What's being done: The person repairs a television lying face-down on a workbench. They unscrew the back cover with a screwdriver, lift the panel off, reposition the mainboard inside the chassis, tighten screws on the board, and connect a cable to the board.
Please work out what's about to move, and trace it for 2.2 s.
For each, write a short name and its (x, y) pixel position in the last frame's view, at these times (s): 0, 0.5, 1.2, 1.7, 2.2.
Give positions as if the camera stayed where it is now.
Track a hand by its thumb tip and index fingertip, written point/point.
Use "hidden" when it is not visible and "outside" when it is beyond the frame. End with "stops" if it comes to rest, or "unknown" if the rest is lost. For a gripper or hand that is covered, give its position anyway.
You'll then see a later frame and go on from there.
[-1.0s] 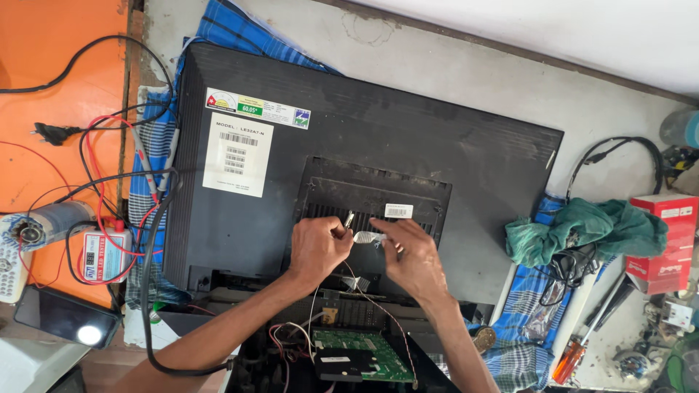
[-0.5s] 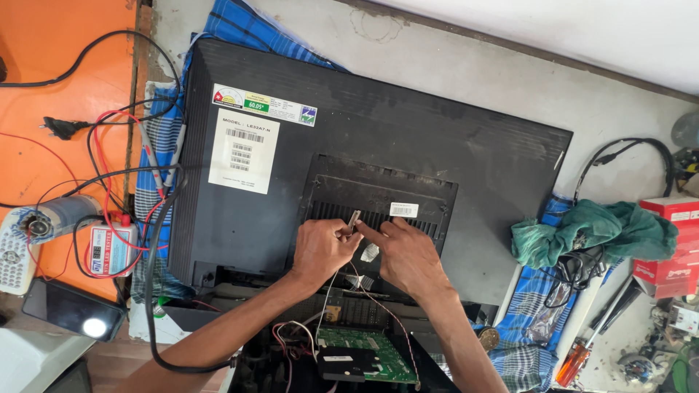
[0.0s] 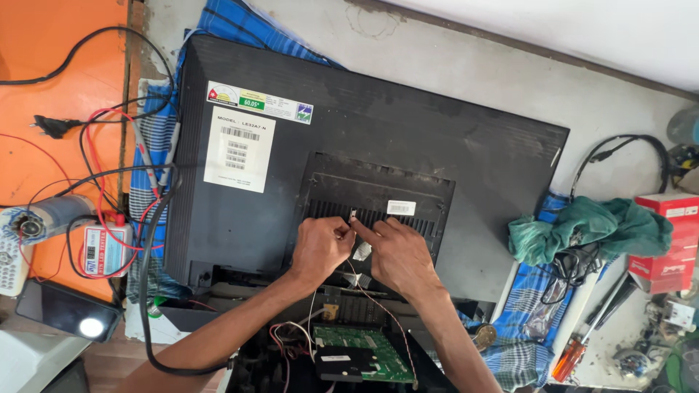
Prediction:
left hand: (353, 231)/(347, 232) (346, 236)/(340, 229) (351, 239)/(346, 240) (357, 248)/(351, 245) (354, 227)/(353, 213)
right hand: (383, 251)/(357, 218) (381, 247)/(353, 215) (380, 251)/(356, 219) (379, 254)/(358, 219) (381, 238)/(375, 214)

